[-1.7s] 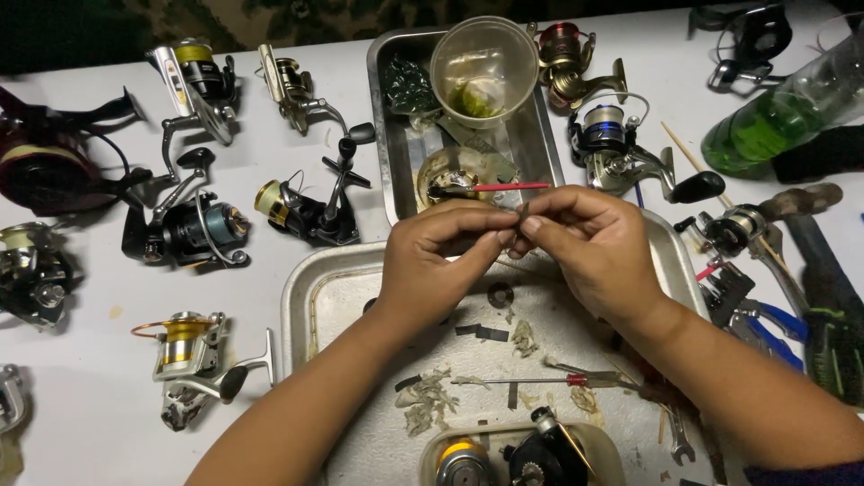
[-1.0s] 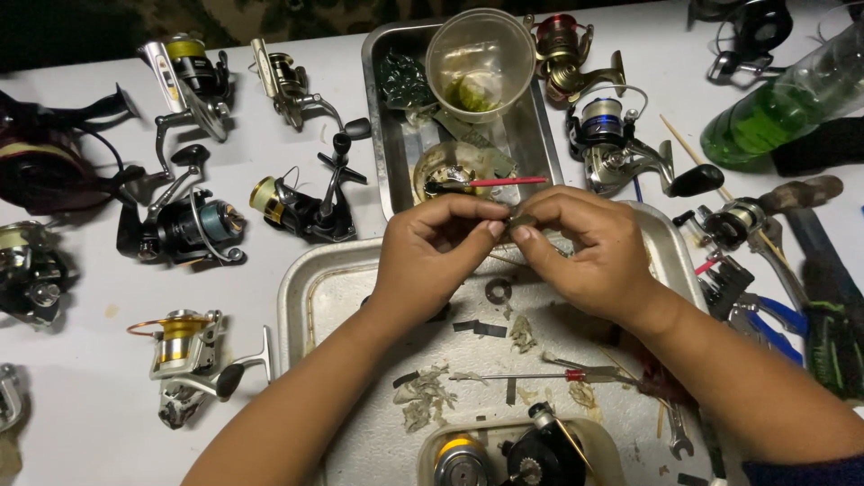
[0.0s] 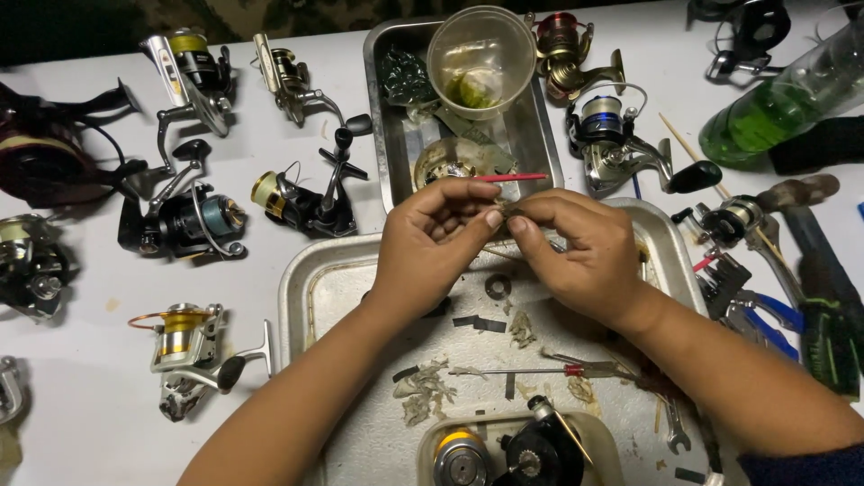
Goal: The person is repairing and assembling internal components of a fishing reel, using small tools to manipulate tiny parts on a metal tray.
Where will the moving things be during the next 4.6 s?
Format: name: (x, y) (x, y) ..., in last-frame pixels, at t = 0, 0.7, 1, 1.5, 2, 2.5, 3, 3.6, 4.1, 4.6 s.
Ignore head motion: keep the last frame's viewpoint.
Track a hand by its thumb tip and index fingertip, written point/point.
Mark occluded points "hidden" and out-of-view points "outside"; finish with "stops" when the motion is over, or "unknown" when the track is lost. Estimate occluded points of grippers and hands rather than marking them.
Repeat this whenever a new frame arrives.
left hand: (497, 213)/(496, 184) (497, 213)/(490, 174) (503, 215)/(508, 194) (500, 219)/(501, 194) (505, 225)/(509, 198) (504, 219)/(507, 188) (505, 220)/(506, 186) (502, 219)/(503, 184) (503, 224)/(506, 184) (492, 227)/(494, 175)

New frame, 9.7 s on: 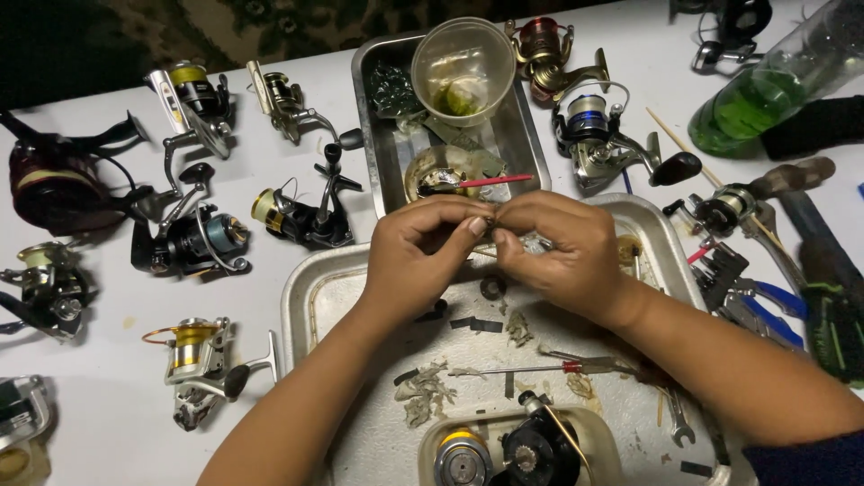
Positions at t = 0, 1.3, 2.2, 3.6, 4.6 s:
left hand: (483, 218)/(490, 218) (485, 221)/(492, 220) (485, 223)/(494, 217) (487, 222)/(493, 217) (467, 208)/(485, 208)

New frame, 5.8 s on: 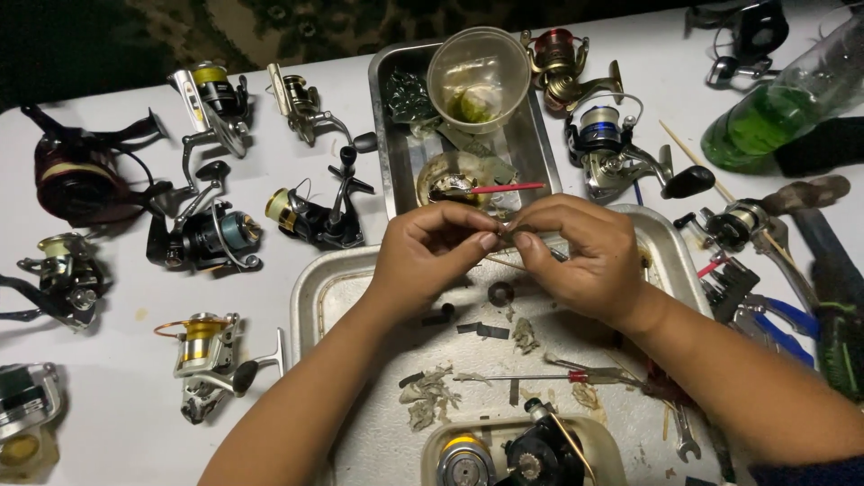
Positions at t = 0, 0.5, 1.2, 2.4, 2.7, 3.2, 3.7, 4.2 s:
left hand: (496, 243)/(490, 227) (490, 233)/(494, 218) (495, 236)/(501, 220) (490, 230)/(497, 211) (484, 225)/(497, 210) (488, 228)/(493, 207) (491, 230)/(497, 214) (496, 235)/(497, 208)

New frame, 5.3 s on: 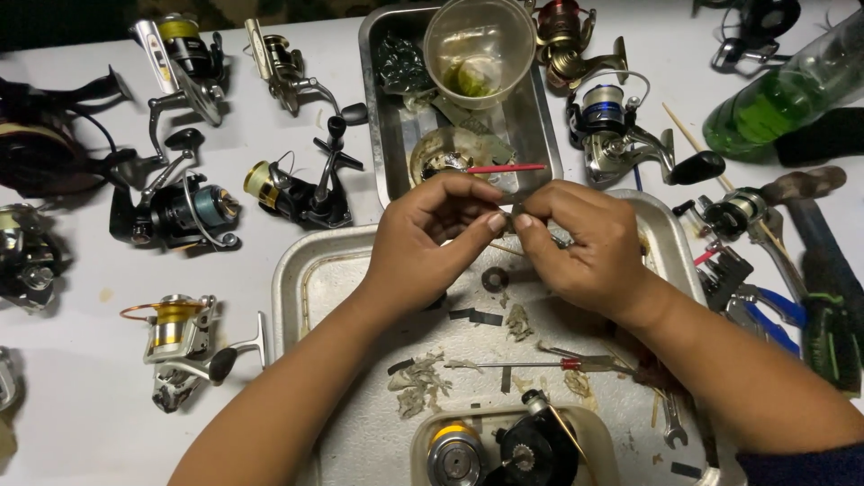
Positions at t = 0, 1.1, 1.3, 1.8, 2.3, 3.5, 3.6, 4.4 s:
small metal reel part: (508, 215) (503, 210) (499, 206) stops
left hand: (500, 218)/(496, 190) (496, 211)/(490, 185) (492, 210)/(486, 182) (493, 212)/(488, 183) (493, 211)/(486, 175) (491, 206)/(483, 159) stops
right hand: (518, 205)/(521, 233) (507, 215)/(517, 215) (504, 219)/(506, 218) (504, 216)/(502, 202) (502, 220)/(501, 199) (504, 212)/(502, 192) (513, 205)/(514, 182) (501, 218)/(498, 196)

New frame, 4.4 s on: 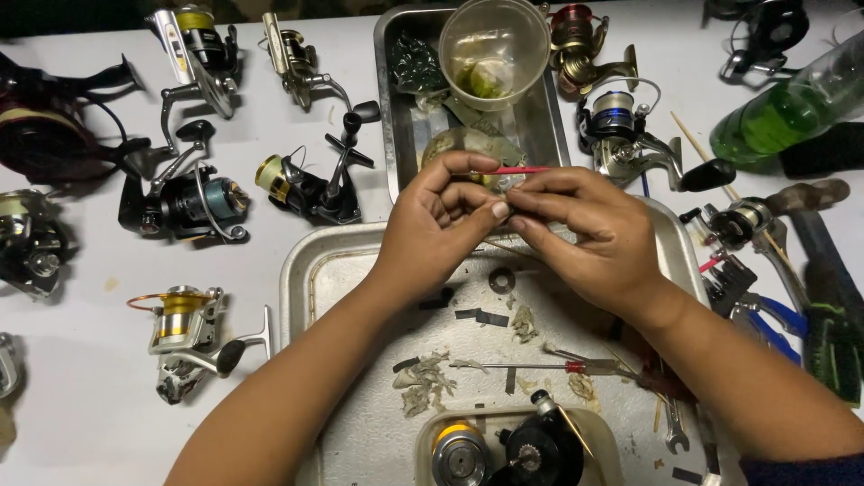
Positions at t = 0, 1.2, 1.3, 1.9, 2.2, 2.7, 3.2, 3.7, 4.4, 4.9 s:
left hand: (506, 208)/(495, 161) (503, 208)/(491, 158) (502, 208)/(491, 161) (505, 208)/(491, 156) (504, 210)/(490, 157) (503, 213)/(493, 169) (498, 211)/(489, 159) (497, 208)/(485, 155) (497, 205)/(476, 142) (502, 207)/(493, 174)
right hand: (514, 218)/(513, 197) (510, 221)/(513, 195) (514, 217)/(517, 194) (513, 221)/(515, 199) (516, 219)/(518, 195) (588, 283)/(571, 253) unknown

